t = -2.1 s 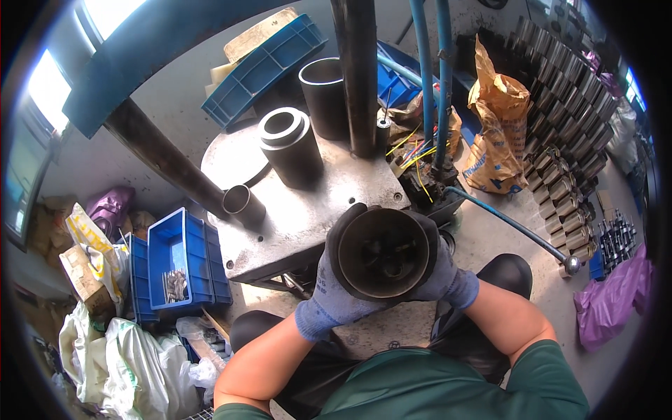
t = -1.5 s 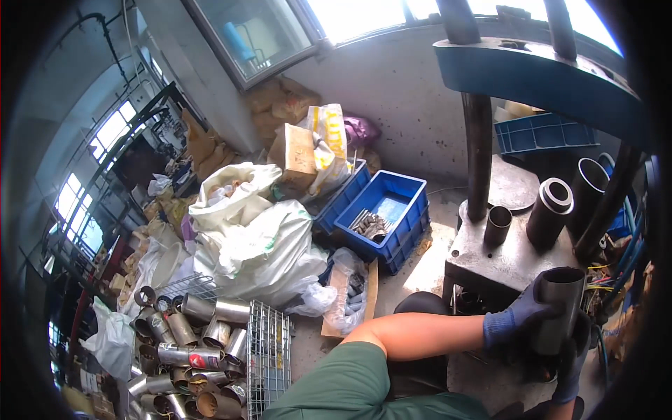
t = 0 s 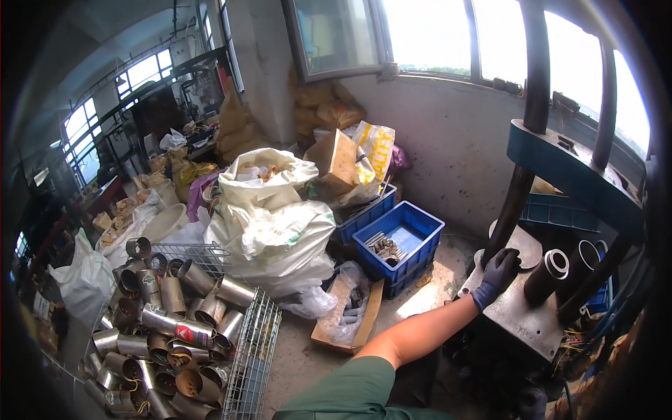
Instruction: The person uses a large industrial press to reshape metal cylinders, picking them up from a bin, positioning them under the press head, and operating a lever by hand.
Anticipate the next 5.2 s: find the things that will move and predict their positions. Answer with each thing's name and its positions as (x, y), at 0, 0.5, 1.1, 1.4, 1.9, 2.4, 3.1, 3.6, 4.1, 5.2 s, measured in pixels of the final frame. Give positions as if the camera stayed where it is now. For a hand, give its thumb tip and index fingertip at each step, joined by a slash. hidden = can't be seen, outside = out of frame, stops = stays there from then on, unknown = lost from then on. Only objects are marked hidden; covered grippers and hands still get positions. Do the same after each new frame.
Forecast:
wide thick-walled steel sleeve: (544, 280) (544, 280) (544, 280) (549, 314) (547, 317) (546, 325) (555, 289) (550, 273) stops
medium thick-walled steel tube: (558, 262) (558, 262) (558, 266) (538, 289) (537, 293) (527, 308) (495, 305) (530, 329) (538, 329) (563, 317)
small dark steel tube: (506, 260) (506, 269) (505, 274) stops
left hand: (513, 262)/(514, 256) (513, 267)/(516, 272) (522, 276)/(524, 277) (528, 276)/(529, 278) (538, 282)/(535, 265) (534, 277)/(537, 288) (479, 265)/(482, 276) (521, 299)/(519, 298) (530, 303)/(530, 295) (527, 284)/(531, 295)
right hand: (521, 400)/(522, 390) (538, 366)/(543, 352) (540, 273)/(555, 257) (562, 314)/(573, 308) (564, 320)/(573, 310) (567, 321)/(569, 318) (547, 306)/(555, 297) (557, 323)/(555, 324) (538, 352)/(549, 335) (561, 330)/(575, 313)

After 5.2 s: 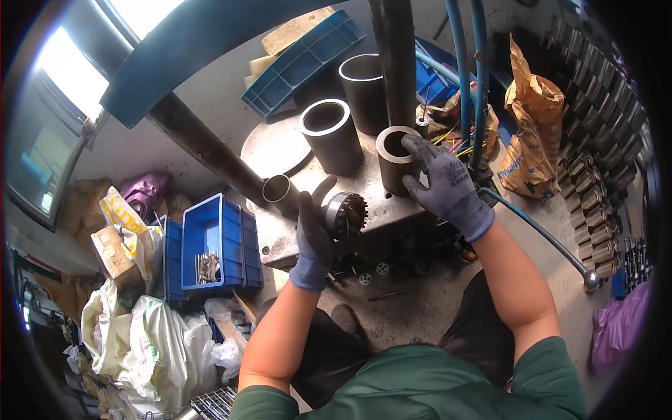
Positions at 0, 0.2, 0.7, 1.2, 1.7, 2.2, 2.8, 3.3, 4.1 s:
round stator piece with wires: (345, 215) (377, 229) (418, 253) (527, 243) (506, 359) (518, 399) hidden hidden hidden
left hand: (298, 195)/(332, 182) (344, 220)/(351, 191) (378, 236)/(374, 191) (354, 210)/(362, 199) (391, 261)/(383, 260) (388, 280)/(397, 266) (202, 292)/(187, 278) (271, 385)/(267, 387) (183, 414)/outside
right hand: (412, 178)/(410, 144) (409, 199)/(407, 194) (420, 252)/(413, 249) (524, 248)/(529, 239) (506, 353)/(501, 361) (504, 370)/(497, 368) (549, 246)/(550, 247) (493, 224)/(492, 227) (475, 227)/(461, 217)

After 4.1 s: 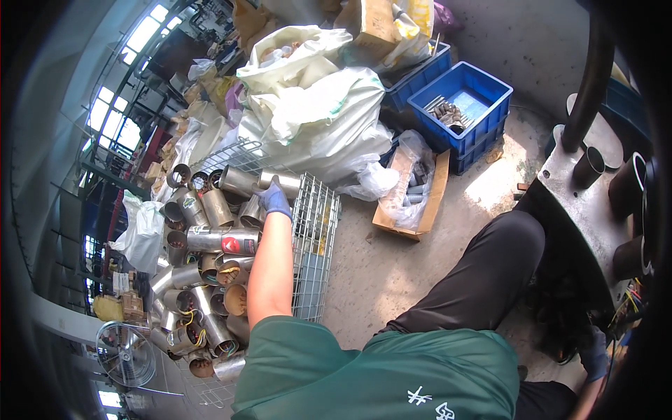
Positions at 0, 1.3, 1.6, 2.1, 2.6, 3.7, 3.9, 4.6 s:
shiny steel casing with wires: (267, 210) (626, 281) (604, 322) (627, 309) hidden hidden hidden (643, 169)
left hand: (275, 176)/(258, 189) (609, 298)/(622, 279) (588, 330)/(608, 310) (598, 294)/(611, 266) (598, 322)/(600, 317) (594, 342)/(597, 332) (593, 343)/(595, 332) (586, 345)/(588, 336)

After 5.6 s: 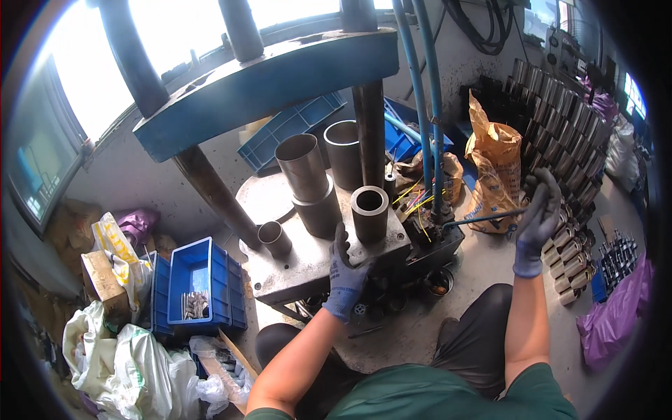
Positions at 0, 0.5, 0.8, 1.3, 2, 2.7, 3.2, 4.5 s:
medium thick-walled steel tube: (370, 214) (357, 217) (351, 244) (270, 136) (275, 124) (277, 125) (281, 124) (284, 124)
blue lever with ball knob: (487, 217) (483, 201) (486, 210) (490, 213) (492, 214) (484, 215) (485, 215) (474, 247)
left hand: (376, 260)/(340, 226) (374, 223)/(343, 205) (330, 242)/(331, 227) (267, 122)/(243, 106) (279, 111)/(255, 97) (269, 108)/(252, 93) (283, 104)/(261, 90) (303, 148)/(254, 137)
right hand: (543, 188)/(541, 172) (513, 148)/(512, 141) (514, 160)/(513, 149) (514, 171)/(512, 165) (511, 167)/(506, 148) (499, 167)/(501, 154) (500, 168)/(503, 152) (492, 274)/(494, 240)

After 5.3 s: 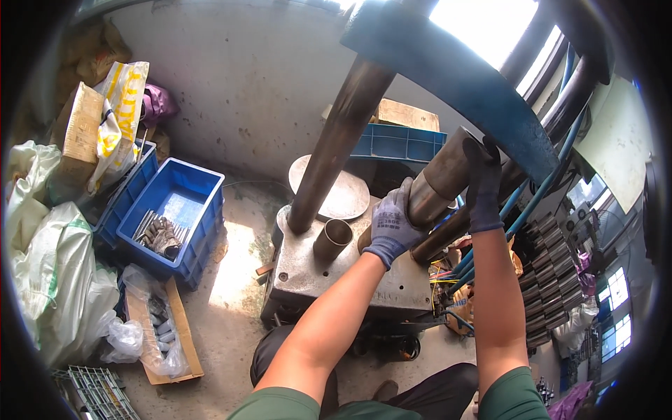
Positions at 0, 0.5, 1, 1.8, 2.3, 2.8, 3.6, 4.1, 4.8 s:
wide thick-walled steel sleeve: (374, 235) (378, 231) (383, 237) (393, 240) stops
medium thick-walled steel tube: (453, 165) (452, 162) (452, 160) (466, 179) stops
shiny steel casing with wires: (426, 202) (426, 201) (410, 199) (418, 207) stops
small dark steel tube: (332, 239) (332, 239) (332, 239) (324, 233) (364, 214) (482, 142) (469, 115) (466, 114) (464, 123)
blue lever with ball knob: hidden hidden hidden (509, 328) (509, 303) (510, 304) (513, 321) (480, 352) (480, 351)
left hand: (429, 223)/(407, 177) (429, 223)/(408, 178) (414, 222)/(389, 175) (339, 238)/(310, 209) (380, 225)/(356, 193) (476, 161)/(468, 112) (474, 120)/(448, 101) (470, 128)/(434, 105) (467, 139)/(433, 115)
right hand: (468, 141)/(477, 130) (463, 141)/(469, 134) (460, 202)/(469, 184) (530, 319)/(541, 306) (538, 260)/(537, 259) (534, 260)/(532, 261) (528, 301)/(531, 296) (464, 400)/(475, 392) (465, 398)/(475, 395)

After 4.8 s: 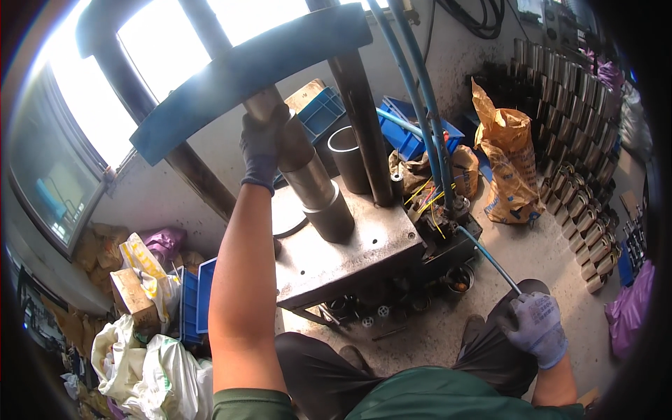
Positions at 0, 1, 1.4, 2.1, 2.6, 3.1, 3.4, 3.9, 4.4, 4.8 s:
small dark steel tube: (267, 106) (275, 121) (278, 126) (282, 138) (285, 145) (288, 152) (288, 156) (288, 157) (290, 157) (288, 162)
blue lever with ball knob: (491, 259) (492, 260) (491, 259) (491, 259) (491, 259) (491, 259) (492, 259) (478, 201) (490, 262) (488, 252)
left hand: (285, 108)/(262, 117) (291, 121)/(268, 126) (296, 127)/(272, 131) (302, 136)/(276, 139) (304, 144)/(280, 143) (306, 150)/(279, 147) stops
right hand: (501, 324)/(514, 315) (504, 320)/(516, 314) (502, 322)/(516, 314) (503, 321)/(515, 313) (504, 321)/(517, 315) (504, 323)/(517, 313) (504, 325)/(516, 310) (488, 141)/(483, 118) (508, 332)/(518, 317) (515, 308)/(521, 294)

